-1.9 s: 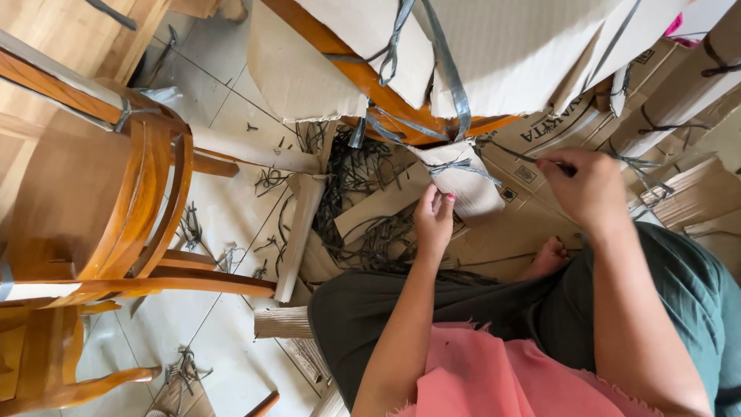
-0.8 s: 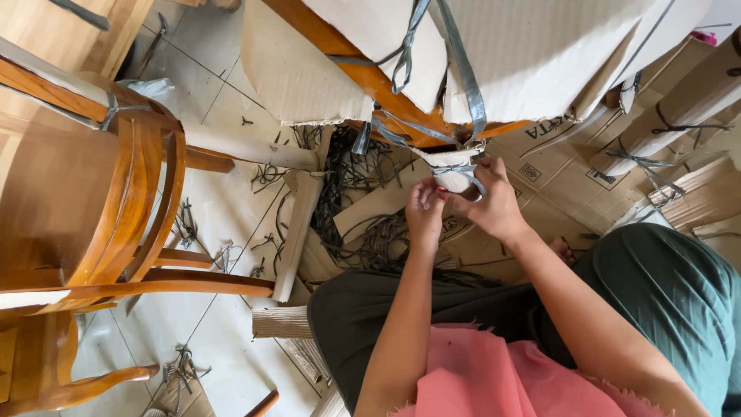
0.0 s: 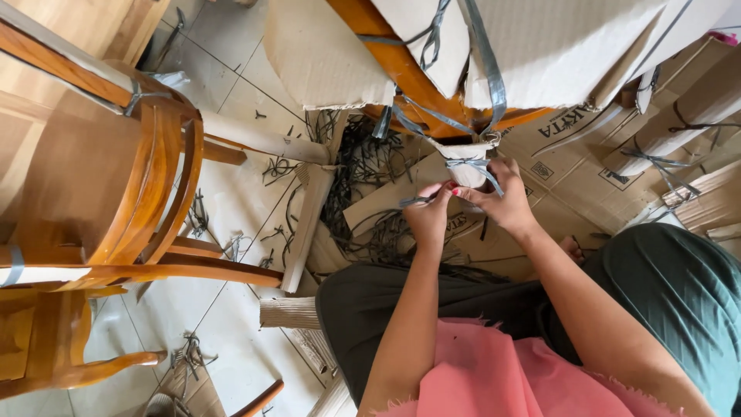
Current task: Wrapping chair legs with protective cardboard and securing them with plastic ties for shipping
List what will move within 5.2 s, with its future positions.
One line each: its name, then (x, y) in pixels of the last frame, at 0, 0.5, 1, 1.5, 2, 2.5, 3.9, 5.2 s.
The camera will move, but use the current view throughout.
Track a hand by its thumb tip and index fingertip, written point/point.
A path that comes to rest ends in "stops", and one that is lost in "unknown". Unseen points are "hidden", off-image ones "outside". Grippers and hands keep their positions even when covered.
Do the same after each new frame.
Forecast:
grey plastic tie string: (428, 198) (443, 194) (451, 202) (485, 206) (479, 208) (469, 202) (454, 196) (484, 200)
left hand: (452, 185)/(443, 184) (445, 208)/(447, 205) (448, 217)/(454, 223) (486, 204)/(497, 195) (477, 203)/(485, 199) (464, 196)/(451, 184) (439, 190)/(435, 187) (483, 192)/(477, 188)
right hand: (457, 192)/(482, 170) (456, 187)/(489, 175) (451, 185)/(489, 176) (493, 214)/(485, 207) (482, 208)/(475, 194) (489, 213)/(477, 212) (505, 216)/(493, 209) (491, 205)/(489, 204)

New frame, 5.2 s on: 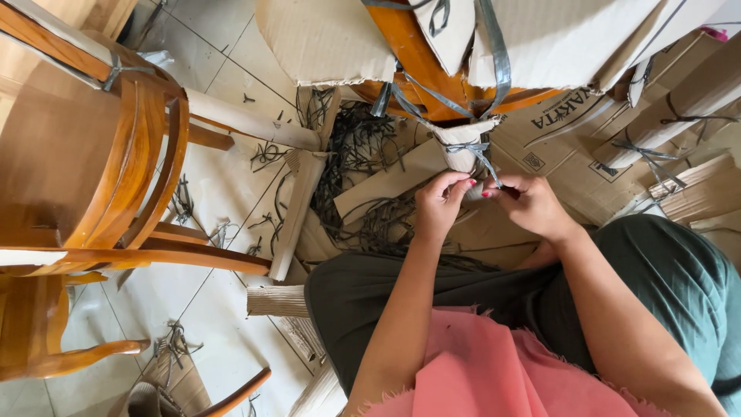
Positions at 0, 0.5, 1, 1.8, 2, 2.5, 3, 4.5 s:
grey plastic tie string: (477, 185) (473, 180) (458, 178) (474, 188) (473, 186) (466, 180) stops
left hand: (477, 177)/(470, 174) (471, 183)/(472, 181) (457, 182)/(459, 180) (471, 204)/(463, 174) (470, 210)/(459, 176) (466, 188)/(450, 171) (448, 184)/(430, 180) (390, 241)/(392, 241)
right hand: (484, 190)/(482, 190) (472, 188)/(475, 177) (480, 187)/(478, 180) (484, 188)/(478, 191) (474, 186)/(474, 183) (477, 188)/(474, 181) (499, 179)/(496, 177) (378, 207)/(374, 197)

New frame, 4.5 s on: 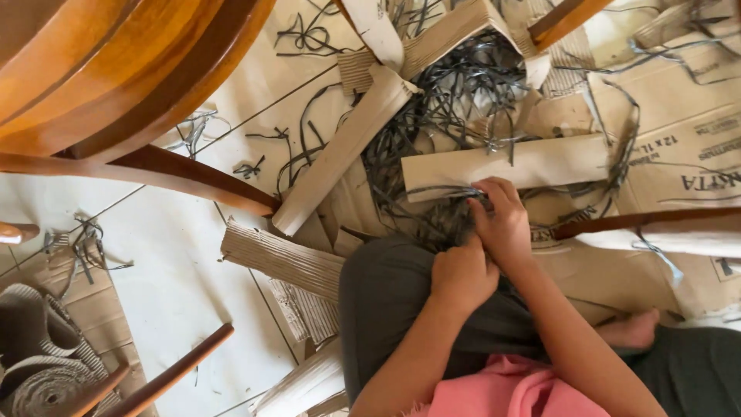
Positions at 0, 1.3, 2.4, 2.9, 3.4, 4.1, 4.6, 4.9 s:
dark grey plastic tie string: (465, 195) (495, 246) (534, 290) (598, 293) (624, 271) (702, 228) (632, 222) (618, 221)
left hand: (491, 263)/(480, 254) (488, 227)/(499, 238) (509, 233)/(516, 249) (579, 271)/(572, 290) (571, 276)/(569, 276) (549, 279)/(554, 277) (584, 234)/(594, 189) (555, 216)/(567, 210)
right hand: (470, 200)/(474, 186) (516, 280)/(509, 267) (582, 373)/(568, 370) (618, 311)/(627, 288) (673, 294)/(661, 292) (713, 268)/(700, 256) (649, 233)/(640, 233) (630, 232)/(622, 223)

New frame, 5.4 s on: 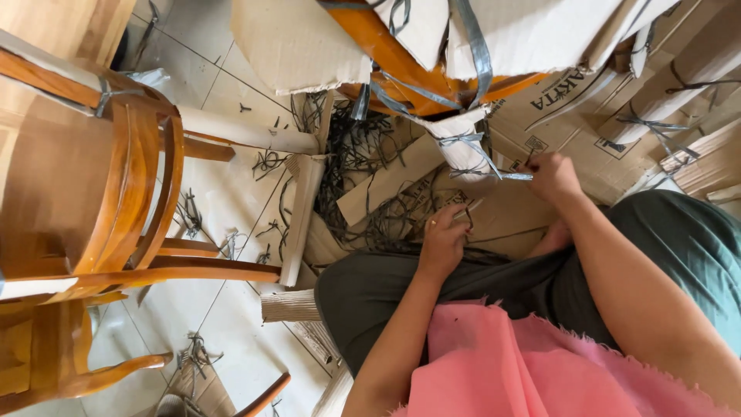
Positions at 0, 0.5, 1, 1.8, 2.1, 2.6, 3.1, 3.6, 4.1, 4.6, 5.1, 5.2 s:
dark grey plastic tie string: (498, 185) (492, 203) (485, 209) (507, 159) (500, 149) (486, 172) (477, 204) (482, 205) (479, 201) (472, 201) stops
left hand: (462, 224)/(468, 231) (477, 202)/(492, 199) (490, 213)/(496, 215) (444, 213)/(443, 208) (438, 200)/(422, 187) (433, 188)/(430, 179) (450, 216)/(453, 213) (467, 207)/(473, 209) (472, 209)/(482, 202) (466, 204)/(466, 199) (460, 198)/(453, 187) (462, 200)/(455, 195)
right hand: (522, 175)/(527, 167) (491, 229)/(494, 228) (500, 217)/(473, 193) (593, 143)/(589, 139) (562, 140)/(555, 135) (504, 168)/(501, 163) (497, 191)/(503, 189) (494, 213)/(499, 216) (477, 214)/(479, 212) stops

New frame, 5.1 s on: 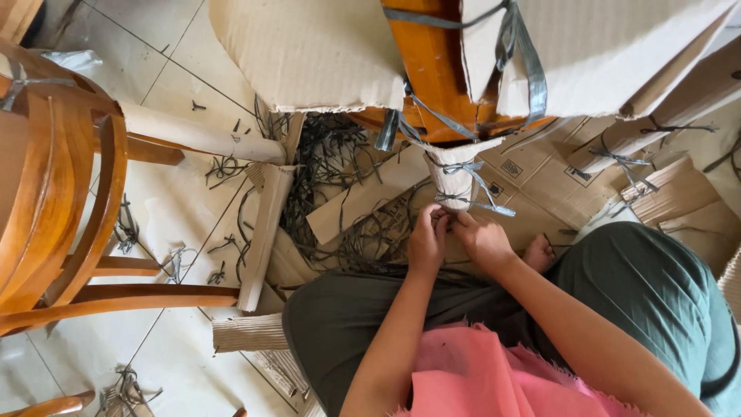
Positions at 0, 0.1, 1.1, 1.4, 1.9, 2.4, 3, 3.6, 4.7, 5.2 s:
dark grey plastic tie string: (449, 217) (450, 220) (456, 216) (455, 214) (459, 219) (460, 216) (463, 219) (464, 218) (459, 215) (454, 216)
left hand: (442, 217)/(435, 205) (444, 219)/(436, 214) (440, 235)/(449, 227) (448, 215)/(447, 218) (457, 219)/(458, 220) (461, 215)/(455, 216) (465, 213)/(461, 215) (463, 215)/(458, 216) (459, 219)/(454, 216) (454, 220)/(450, 217)
right hand: (458, 228)/(460, 233) (458, 233)/(459, 231) (469, 204)/(469, 204) (472, 202)/(469, 203) (472, 210)/(471, 208) (472, 212)/(478, 220) (470, 229)/(474, 233) (470, 222)/(475, 222) (460, 214)/(464, 208) (458, 221)/(456, 216)

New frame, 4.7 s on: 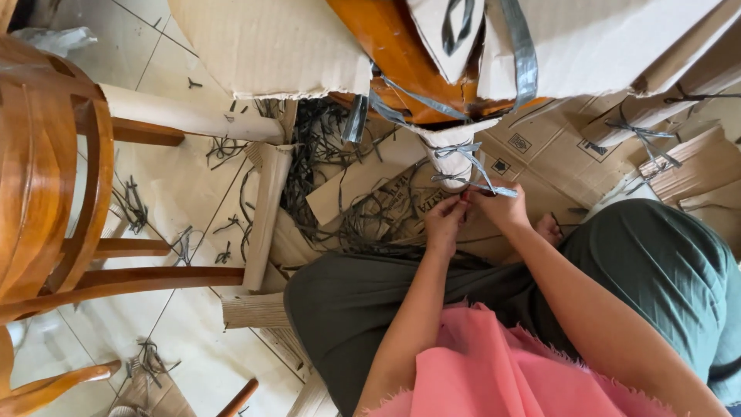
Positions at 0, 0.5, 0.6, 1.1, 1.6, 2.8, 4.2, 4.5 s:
left hand: (467, 200)/(461, 196) (461, 201)/(457, 197) (460, 201)/(457, 197) (460, 199)/(465, 202) (459, 198)/(464, 204) (463, 195)/(457, 200) (460, 204)/(462, 203) (451, 202)/(454, 204)
right hand: (468, 194)/(472, 188) (466, 201)/(464, 196) (467, 200)/(464, 195) (465, 200)/(467, 195) (460, 200)/(461, 196) (466, 200)/(470, 195) (462, 211)/(477, 212) (468, 210)/(471, 208)

